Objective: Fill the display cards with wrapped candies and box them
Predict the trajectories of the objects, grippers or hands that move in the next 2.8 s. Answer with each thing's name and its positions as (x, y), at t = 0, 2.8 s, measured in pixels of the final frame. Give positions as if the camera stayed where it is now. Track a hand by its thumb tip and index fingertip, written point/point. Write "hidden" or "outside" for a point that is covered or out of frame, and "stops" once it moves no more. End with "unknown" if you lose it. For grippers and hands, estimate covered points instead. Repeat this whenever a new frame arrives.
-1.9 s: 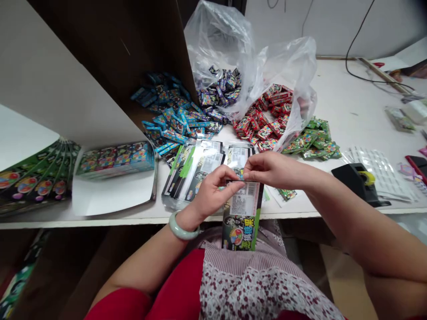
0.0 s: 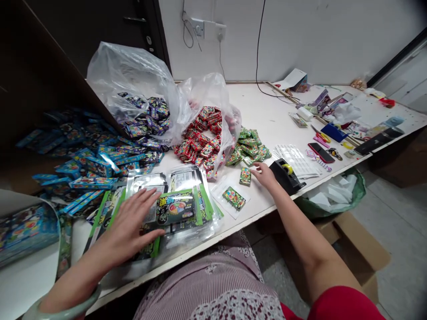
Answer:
translucent plastic bag: (210, 111) (191, 101)
left hand: (159, 224)/(158, 195) (126, 148)/(128, 133)
right hand: (249, 171)/(250, 166) (196, 94)/(197, 102)

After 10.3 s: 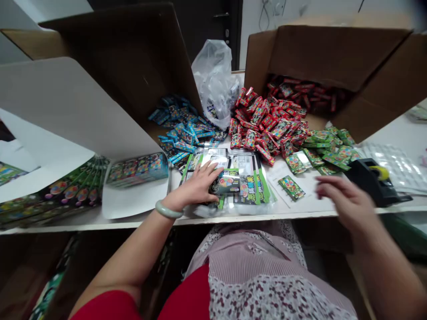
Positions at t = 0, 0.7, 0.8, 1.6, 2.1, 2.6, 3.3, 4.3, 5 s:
green and black display card with clear blister: (217, 185) (212, 174) (214, 175) (218, 172) (227, 173) (238, 175) (231, 181) (223, 169) (223, 171)
green wrapped candy: (296, 164) (296, 160) (295, 160) (321, 181) (322, 181) (289, 169) (268, 181) hidden hidden
left hand: (218, 198)/(225, 170) (217, 182)/(218, 156) (218, 182)/(220, 156) (220, 180)/(224, 155) (230, 182)/(236, 157) (239, 187)/(246, 157) (235, 195)/(241, 165) (230, 180)/(230, 152) (227, 181)/(228, 153)
right hand: (303, 184)/(297, 182) (295, 164)/(301, 159) (293, 165)/(298, 160) (338, 181)/(338, 173) (325, 196)/(316, 173) (292, 191)/(285, 157) (273, 197)/(261, 171) (286, 151)/(281, 146) (289, 144)/(294, 146)

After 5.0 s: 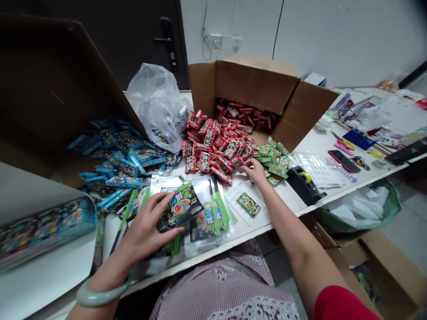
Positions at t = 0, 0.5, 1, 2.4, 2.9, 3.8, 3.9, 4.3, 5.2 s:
green and black display card with clear blister: (170, 213) (157, 213) (158, 223) (161, 225) (129, 226) (113, 229) (114, 227) (137, 224) (157, 220)
red wrapped candy: (238, 165) (210, 200) (207, 203) hidden hidden hidden hidden hidden hidden
purple wrapped candy: hidden hidden hidden hidden hidden (169, 160) (178, 167) (201, 185) (202, 200)
left hand: (178, 223)/(174, 192) (169, 227)/(162, 194) (167, 239)/(165, 203) (173, 241)/(164, 203) (145, 240)/(127, 203) (131, 239)/(112, 206) (132, 238)/(114, 205) (152, 234)/(141, 201) (167, 238)/(163, 201)
right hand: (239, 165)/(244, 165) (215, 190)/(209, 184) (212, 216)/(199, 193) (194, 214)/(185, 201) (168, 165)/(170, 163) (174, 164)/(173, 163) (183, 167)/(179, 162) (204, 189)/(207, 179) (211, 213)/(194, 191)

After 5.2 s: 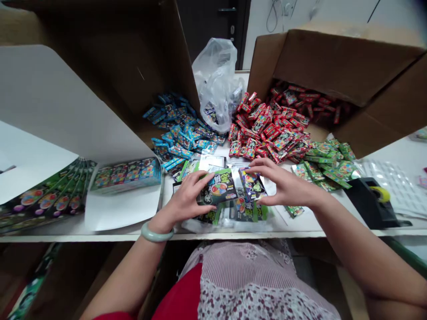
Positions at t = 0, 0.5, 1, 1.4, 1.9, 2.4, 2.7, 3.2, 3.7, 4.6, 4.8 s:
green and black display card with clear blister: (207, 189) (210, 193) (215, 199) (202, 194) (194, 191) (154, 181) (173, 184) (178, 182) (206, 184) (215, 131) (225, 113)
green wrapped candy: hidden hidden hidden hidden hidden (160, 214) (180, 218) (185, 215) hidden hidden hidden
red wrapped candy: hidden hidden hidden hidden hidden (152, 173) (172, 180) (176, 176) hidden hidden hidden
purple wrapped candy: (252, 184) (251, 177) (247, 196) (221, 184) (185, 167) (145, 149) (165, 159) (169, 156) hidden hidden hidden
left hand: (213, 207)/(215, 175) (215, 211)/(217, 176) (219, 216)/(221, 180) (211, 209)/(209, 175) (203, 207)/(197, 174) (121, 181)/(171, 165) (149, 184)/(187, 169) (158, 178)/(188, 167) (212, 202)/(218, 163) (218, 151)/(210, 103) (233, 140)/(221, 85)
right hand: (258, 198)/(245, 173) (251, 194)/(242, 170) (247, 211)/(237, 181) (235, 186)/(226, 174) (221, 171)/(220, 161) (233, 182)/(230, 175) (224, 206)/(220, 203) (223, 214)/(218, 212) (252, 174)/(243, 171) (239, 163)/(237, 165) (247, 167)/(245, 167)

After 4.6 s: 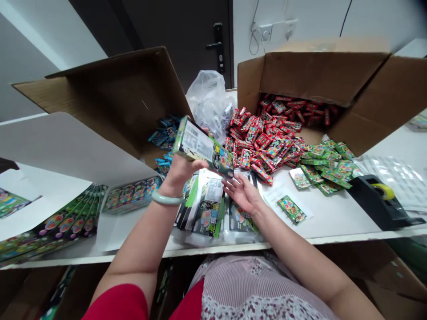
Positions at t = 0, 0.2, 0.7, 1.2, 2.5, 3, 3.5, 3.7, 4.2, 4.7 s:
green and black display card with clear blister: (204, 148) (213, 131) (194, 127) (182, 148) (191, 191) (169, 195) (159, 172) (193, 188) (202, 202) (201, 198)
green wrapped candy: hidden hidden hidden hidden (305, 162) (312, 168) (319, 173) hidden hidden hidden
left hand: (205, 165)/(198, 124) (221, 153)/(207, 108) (211, 140)/(189, 104) (163, 154)/(172, 129) (204, 215)/(192, 171) (143, 186)/(182, 172) (169, 190)/(152, 165) (203, 201)/(194, 171) (216, 216)/(213, 183) (209, 211)/(209, 183)
right hand: (235, 173)/(233, 175) (243, 176)/(241, 177) (245, 178)/(243, 180) (235, 175)/(234, 172) (307, 163)/(310, 160) unknown

